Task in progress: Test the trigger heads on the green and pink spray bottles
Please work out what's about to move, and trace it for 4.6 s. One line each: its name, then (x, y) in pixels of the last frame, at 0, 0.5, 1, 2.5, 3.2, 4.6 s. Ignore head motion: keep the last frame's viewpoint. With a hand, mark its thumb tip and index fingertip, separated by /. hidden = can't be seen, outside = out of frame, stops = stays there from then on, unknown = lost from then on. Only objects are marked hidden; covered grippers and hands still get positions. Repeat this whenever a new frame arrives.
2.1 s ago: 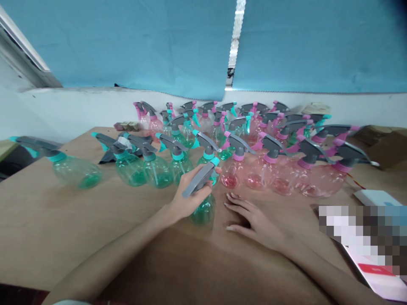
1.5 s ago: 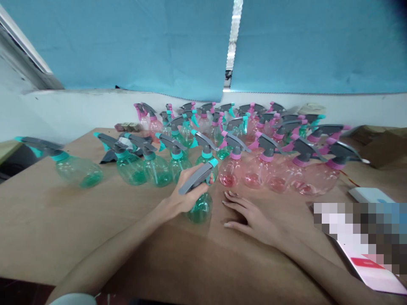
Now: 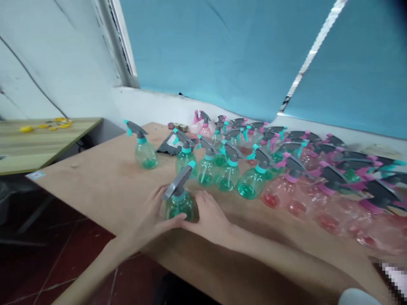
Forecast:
green spray bottle with grey trigger head: (179, 202) (154, 174) (161, 164) (164, 153) stops
green spray bottle with grey trigger head: (186, 158) (186, 158) (184, 162) (202, 203) (256, 224) (246, 209)
left hand: (183, 212)/(179, 188) (153, 179)/(149, 166) (159, 166)/(155, 156) (205, 212)/(201, 193) (288, 218)/(278, 194) (273, 193)/(277, 181)
right hand: (175, 224)/(185, 195) (170, 159)/(177, 148) (178, 144)/(184, 140) (209, 198)/(210, 176) unknown

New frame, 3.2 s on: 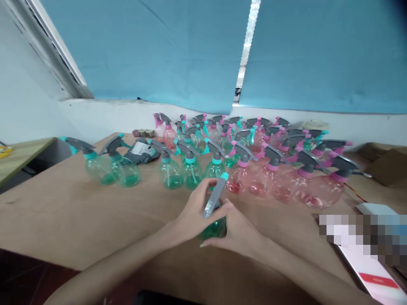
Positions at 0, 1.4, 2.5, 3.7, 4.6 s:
green spray bottle with grey trigger head: (214, 217) (207, 204) stops
left hand: (229, 206)/(222, 186) (220, 186)/(226, 173) (220, 186)/(225, 176) (217, 184)/(220, 174) (219, 181)/(221, 172)

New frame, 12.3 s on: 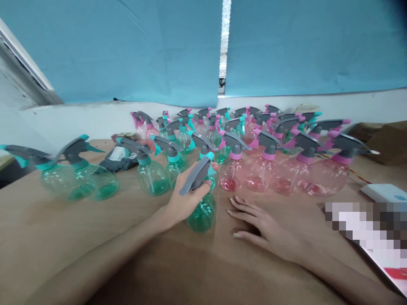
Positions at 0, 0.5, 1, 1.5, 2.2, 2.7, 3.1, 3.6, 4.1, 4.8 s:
green spray bottle with grey trigger head: (200, 207) (198, 208) (193, 212) (188, 215) (128, 234) (106, 224) (109, 205) (118, 192) (121, 184) (122, 177)
green spray bottle with grey trigger head: (153, 175) (153, 175) (153, 175) (153, 175) (153, 175) (153, 175) (153, 175) (151, 180) (152, 183) (160, 217)
left hand: (212, 180)/(218, 167) (207, 182)/(211, 181) unknown
right hand: (237, 237)/(227, 213) (237, 237)/(227, 213) (238, 236)/(228, 213) (220, 243)/(215, 212) (127, 259)/(140, 215) (133, 230)/(142, 202) (123, 180)/(137, 167) (128, 164)/(140, 146) (130, 164)/(141, 151) (130, 205)/(146, 188)

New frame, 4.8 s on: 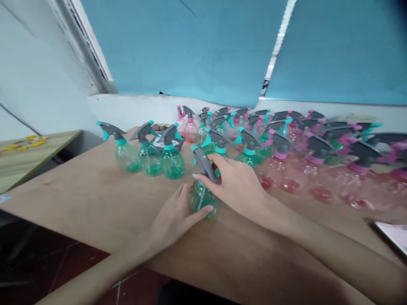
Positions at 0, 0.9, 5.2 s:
green spray bottle with grey trigger head: (204, 194) (263, 210) (266, 211)
left hand: (211, 208)/(200, 182) (273, 214)/(265, 180) (297, 192)/(296, 168)
right hand: (200, 175)/(207, 165) (283, 232)/(275, 186) (346, 263)/(325, 238)

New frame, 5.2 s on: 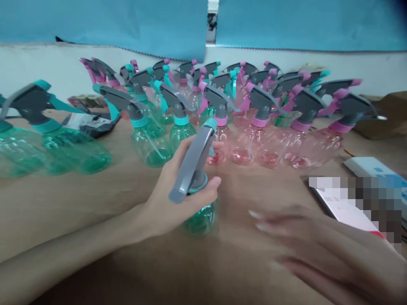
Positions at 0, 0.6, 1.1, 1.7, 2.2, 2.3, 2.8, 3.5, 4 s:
green spray bottle with grey trigger head: (198, 202) (193, 204) (190, 206) (193, 203) stops
left hand: (217, 181)/(218, 146) (205, 184)/(216, 154) (200, 187)/(207, 171) (207, 180)/(209, 162) (209, 179)/(218, 154) (208, 179)/(216, 156) (208, 178)/(206, 165) (207, 178)/(215, 156) (207, 178)/(217, 155)
right hand: (263, 256)/(247, 231) (217, 220)/(211, 192) (219, 217)/(212, 193) (219, 218)/(211, 193) (220, 218)/(212, 193) stops

